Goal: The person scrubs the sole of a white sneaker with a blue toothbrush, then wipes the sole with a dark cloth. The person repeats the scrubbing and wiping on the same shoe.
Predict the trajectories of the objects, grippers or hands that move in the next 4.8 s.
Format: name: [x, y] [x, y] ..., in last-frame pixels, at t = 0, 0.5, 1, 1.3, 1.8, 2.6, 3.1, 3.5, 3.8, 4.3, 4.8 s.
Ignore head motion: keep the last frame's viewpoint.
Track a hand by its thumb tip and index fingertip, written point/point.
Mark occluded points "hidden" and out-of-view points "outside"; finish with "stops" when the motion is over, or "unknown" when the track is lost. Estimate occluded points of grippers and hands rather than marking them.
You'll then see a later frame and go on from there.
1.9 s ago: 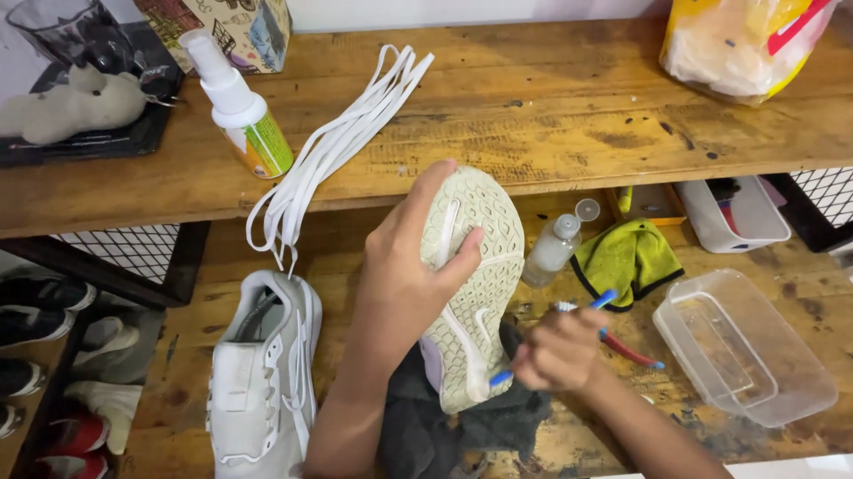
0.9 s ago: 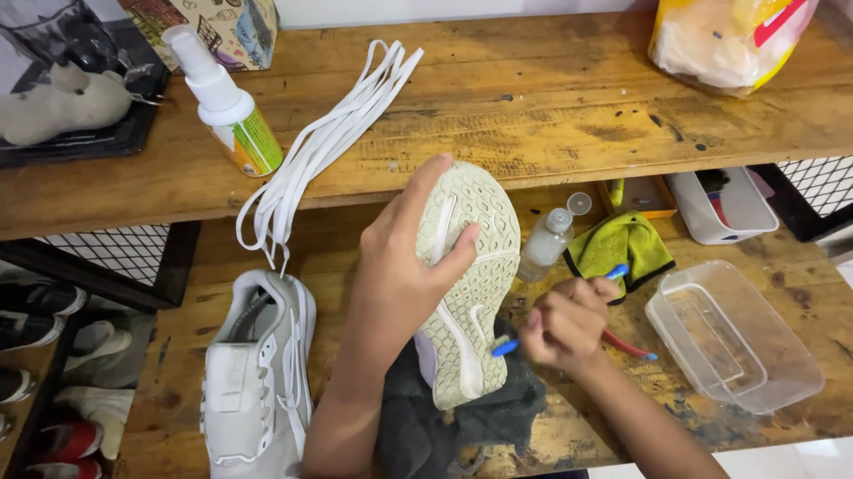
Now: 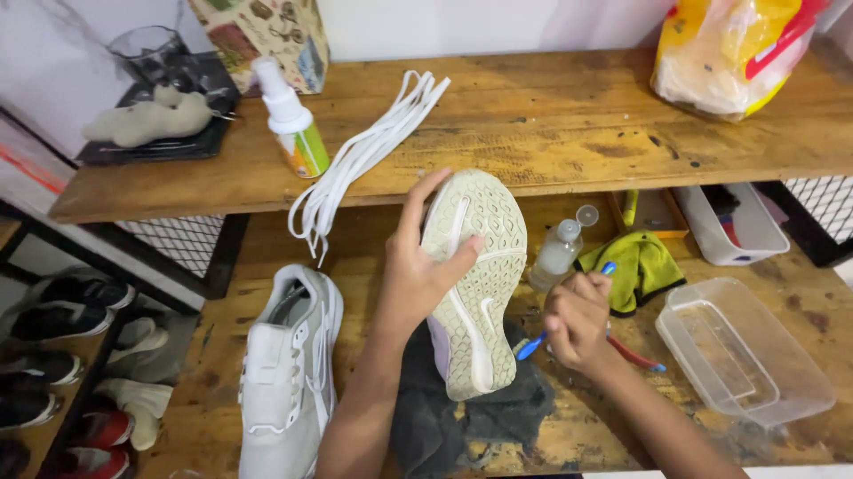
white sneaker: [475, 285] [475, 283] [472, 281] [473, 279] [475, 278] [380, 347] [388, 416] [394, 420] stops
blue toothbrush: [565, 311] [562, 318] [564, 329] [541, 348] [558, 332] [551, 315] [541, 313] [541, 312] [536, 318] [509, 349] [544, 314]
left hand: [476, 241]/[444, 163] [473, 312]/[438, 239] [468, 312]/[436, 238] [470, 312]/[435, 235] [470, 313]/[436, 235] [422, 370]/[372, 335] [398, 434]/[367, 443] [435, 452]/[427, 447] [432, 448]/[387, 441] [431, 460]/[420, 447] [435, 447]/[435, 463]
right hand: [553, 321]/[555, 325] [536, 326]/[552, 335] [535, 337]/[552, 346] [514, 361]/[529, 371] [528, 344]/[544, 353] [531, 328]/[540, 325] [514, 344]/[524, 332] [511, 344]/[525, 334] [507, 355]/[520, 348] [483, 378]/[489, 382] [518, 338]/[528, 344]

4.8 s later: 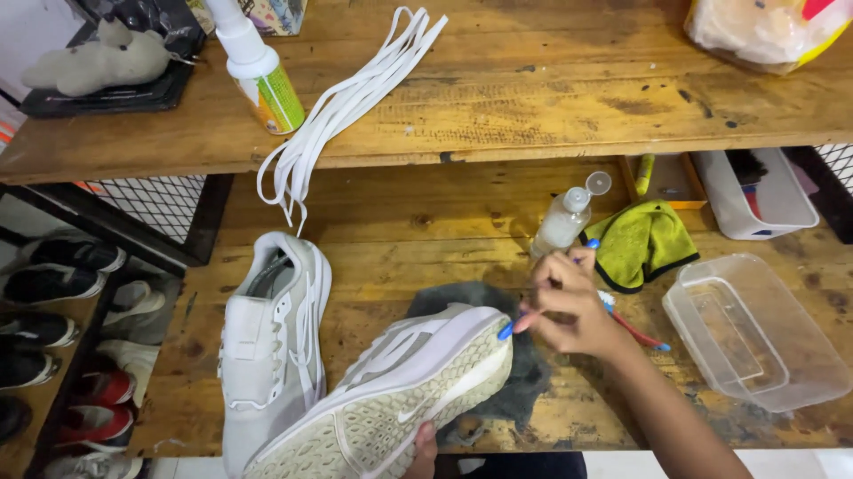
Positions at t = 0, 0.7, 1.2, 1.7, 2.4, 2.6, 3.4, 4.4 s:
blue toothbrush: [546, 290] [540, 299] [518, 323] [519, 319] [511, 328] [528, 310] [515, 322] [523, 306]
left hand: [428, 417]/[427, 434] [427, 418]/[429, 420] [433, 428]/[430, 423] [433, 426]/[412, 437] [430, 431]/[426, 430] [426, 424]/[399, 411] [424, 430]/[394, 442] [423, 431]/[414, 422]
right hand: [516, 315]/[527, 322] [505, 343]/[530, 335] [486, 362]/[498, 357] [488, 360]/[494, 357] [482, 371]/[491, 364] [502, 354]/[513, 346] [488, 360]/[497, 355] [493, 340]/[501, 334]

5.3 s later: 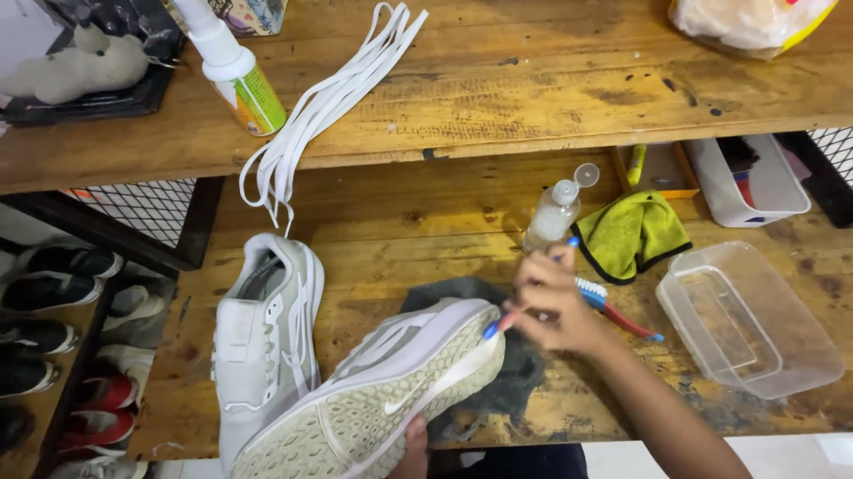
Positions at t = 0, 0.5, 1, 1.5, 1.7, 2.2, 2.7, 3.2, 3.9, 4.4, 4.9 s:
blue toothbrush: [529, 289] [529, 286] [527, 292] [515, 304] [525, 296] [517, 303] [541, 282] [515, 308] [509, 308] [526, 280] [516, 296]
left hand: [407, 420]/[357, 423] [420, 419]/[358, 412] [418, 427]/[403, 416] [412, 418]/[395, 411] [414, 426]/[409, 425] [416, 420]/[364, 405] [415, 417]/[394, 405] [415, 425]/[414, 422] [405, 415]/[340, 421] [388, 406]/[345, 388] [390, 413]/[347, 407]
right hand: [490, 337]/[499, 329] [497, 321]/[509, 314] [498, 324]/[510, 321] [489, 342]/[497, 338] [494, 330]/[504, 333] [488, 339]/[498, 338] [510, 318]/[526, 309] [491, 341]/[494, 343] [479, 345]/[493, 342] [503, 310]/[516, 303] [489, 334]/[496, 323]

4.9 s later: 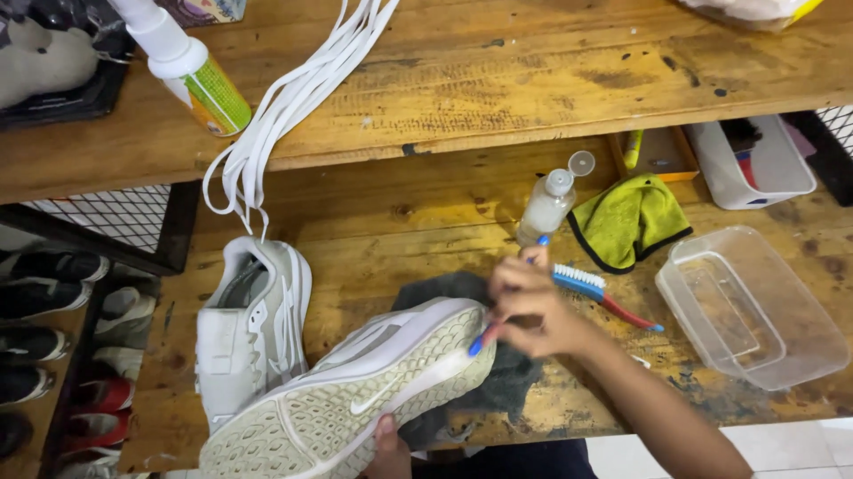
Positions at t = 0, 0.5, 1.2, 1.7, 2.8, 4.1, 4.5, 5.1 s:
blue toothbrush: [509, 297] [522, 284] [516, 290] [510, 296] [506, 294] [532, 281] stops
left hand: [385, 415]/[340, 412] [390, 414]/[350, 403] [387, 414]/[352, 411] [396, 418]/[344, 411] [396, 422]/[393, 422] unknown
right hand: [481, 337]/[489, 325] [495, 315]/[506, 315] [489, 321]/[493, 326] [480, 327]/[498, 326] [481, 318]/[489, 320] [495, 320]/[514, 308] [494, 315]/[505, 320] [498, 316]/[514, 308]

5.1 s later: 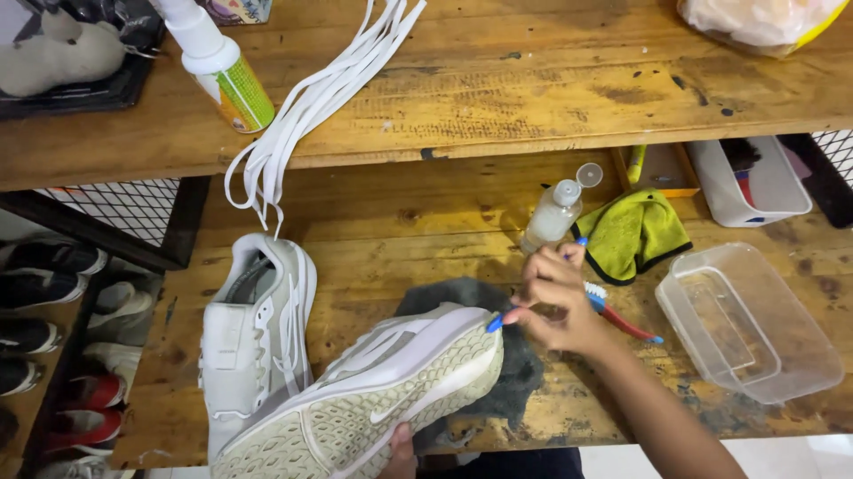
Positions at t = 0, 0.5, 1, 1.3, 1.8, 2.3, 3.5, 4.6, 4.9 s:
blue toothbrush: [536, 285] [513, 310] [525, 335] [505, 349] [513, 353] [517, 364] [537, 360] [491, 352] [521, 350]
left hand: [403, 426]/[391, 425] [404, 424]/[400, 426] [408, 417]/[387, 422] [410, 414]/[371, 395] [412, 419]/[392, 412] [414, 421]/[397, 413] [422, 424]/[408, 415] [424, 415]/[373, 384] [424, 414]/[370, 385]
right hand: [504, 318]/[519, 312] [483, 338]/[497, 337] [490, 343]/[503, 341] [471, 347]/[487, 361] [489, 349]/[499, 362] [489, 358]/[500, 370] [516, 352]/[533, 380] [465, 365]/[475, 366] [492, 354]/[507, 362]

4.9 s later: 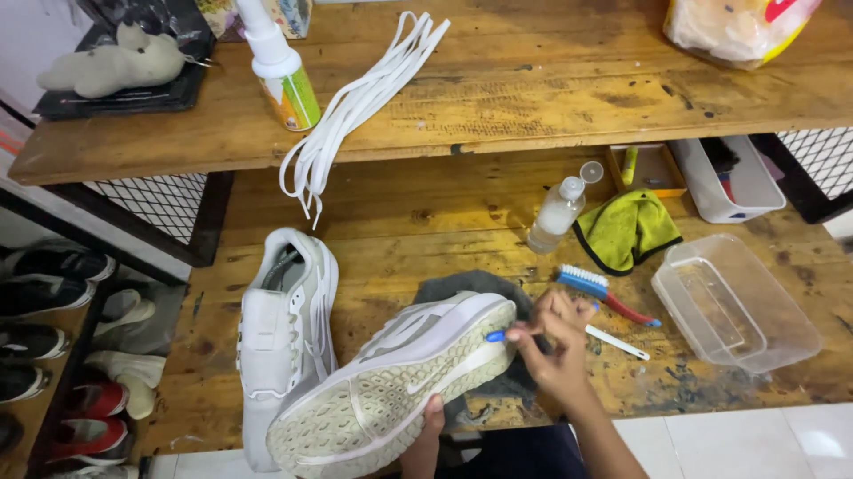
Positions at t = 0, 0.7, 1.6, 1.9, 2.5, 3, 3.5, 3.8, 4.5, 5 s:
white sneaker: [391, 383] [391, 385] [389, 387] [389, 389] [389, 386] [392, 387] [390, 383] [387, 379] [365, 378] [373, 374]
blue toothbrush: [540, 323] [523, 341] [519, 339] [532, 340] [520, 338] [547, 333] [524, 331] [520, 344] [578, 309] hidden
dark gray cloth: [480, 286] [480, 286] [480, 286] [480, 286] [480, 286] [480, 286] [480, 286] [480, 286] [480, 286] [569, 330]
left hand: [442, 399]/[389, 372] [441, 402]/[389, 374] [443, 405]/[394, 375] [442, 407]/[389, 380] [441, 405]/[408, 383] [440, 403]/[396, 374] [440, 401]/[400, 371] [433, 396]/[389, 369] [382, 398]/[336, 369] [394, 399]/[338, 357]
right hand: [513, 328]/[527, 336] [502, 336]/[510, 352] [500, 333]/[506, 345] [512, 333]/[522, 350] [503, 334]/[508, 343] [527, 326]/[538, 350] [494, 341]/[498, 345] [494, 349]/[495, 361] [561, 335]/[578, 324] [622, 362]/[625, 353]

